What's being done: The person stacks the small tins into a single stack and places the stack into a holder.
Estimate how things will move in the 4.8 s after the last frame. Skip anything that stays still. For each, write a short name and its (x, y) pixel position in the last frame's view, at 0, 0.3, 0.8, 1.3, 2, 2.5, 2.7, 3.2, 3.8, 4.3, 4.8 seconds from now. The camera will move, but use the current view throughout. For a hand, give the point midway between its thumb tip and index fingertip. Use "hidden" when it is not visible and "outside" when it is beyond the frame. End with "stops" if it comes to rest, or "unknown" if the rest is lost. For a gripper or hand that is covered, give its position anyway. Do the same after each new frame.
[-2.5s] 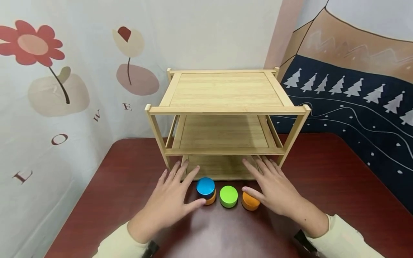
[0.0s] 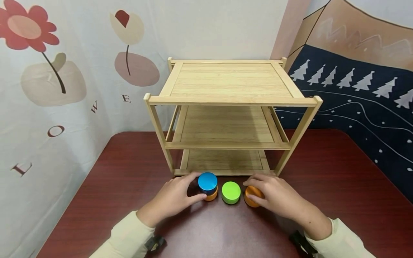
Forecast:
right hand: (240, 190) (242, 193) (245, 198) (245, 199) (244, 199) stops

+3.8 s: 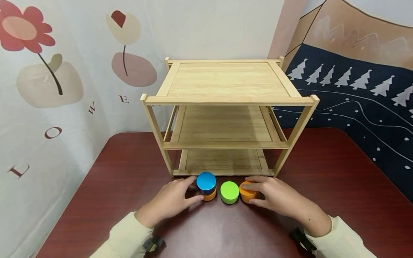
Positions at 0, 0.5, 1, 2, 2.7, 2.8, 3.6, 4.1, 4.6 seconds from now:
small round orange tin: (248, 192) (248, 192) (249, 192) (248, 191) (248, 189) (247, 189) (245, 186) stops

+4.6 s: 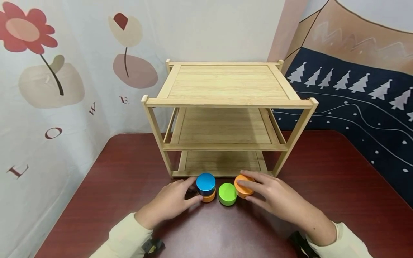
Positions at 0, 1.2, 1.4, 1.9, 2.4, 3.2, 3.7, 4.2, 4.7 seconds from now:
small round orange tin: (244, 186) (234, 186) (232, 186) (226, 182) (223, 180) (221, 179) (221, 178) (217, 177) (214, 177)
right hand: (236, 192) (227, 193) (225, 192) (219, 190) (215, 188) (214, 186) (213, 186) (209, 185) (206, 185)

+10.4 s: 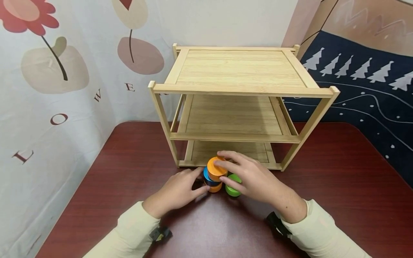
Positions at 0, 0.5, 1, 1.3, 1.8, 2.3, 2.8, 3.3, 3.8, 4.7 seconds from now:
right hand: (211, 173) (212, 172) (213, 173) (217, 174) (222, 175) (226, 175) (228, 175) (227, 178) (226, 178) (225, 183)

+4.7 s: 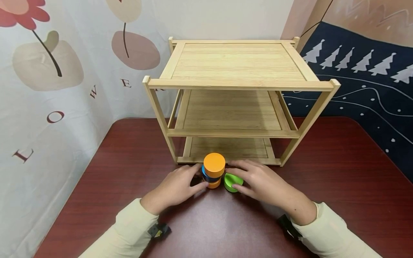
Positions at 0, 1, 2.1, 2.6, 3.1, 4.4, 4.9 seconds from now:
right hand: (223, 180) (223, 184) (226, 186) stops

